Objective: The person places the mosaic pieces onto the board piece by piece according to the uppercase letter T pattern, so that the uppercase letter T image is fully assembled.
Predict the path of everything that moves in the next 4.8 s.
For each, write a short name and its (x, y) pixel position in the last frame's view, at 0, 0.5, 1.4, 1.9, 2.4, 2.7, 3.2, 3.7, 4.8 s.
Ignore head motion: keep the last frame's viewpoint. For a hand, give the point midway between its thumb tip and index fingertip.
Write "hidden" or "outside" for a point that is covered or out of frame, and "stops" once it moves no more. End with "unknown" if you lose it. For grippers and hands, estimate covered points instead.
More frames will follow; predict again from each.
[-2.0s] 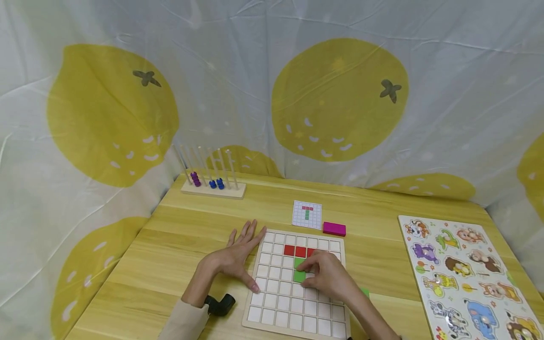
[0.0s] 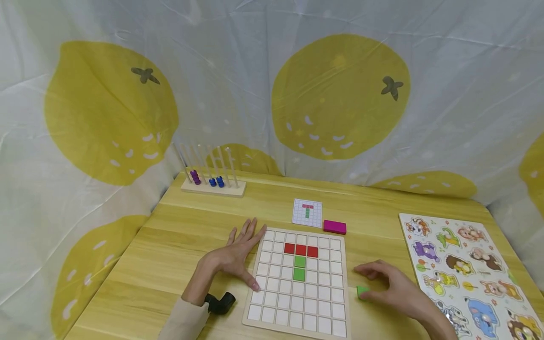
green square mosaic tile: (363, 292) (363, 292) (363, 293) (363, 288) (325, 277) (303, 285) (297, 289) stops
right hand: (350, 283) (356, 293) (356, 294) (356, 290) (319, 281) (297, 289) (291, 293) stops

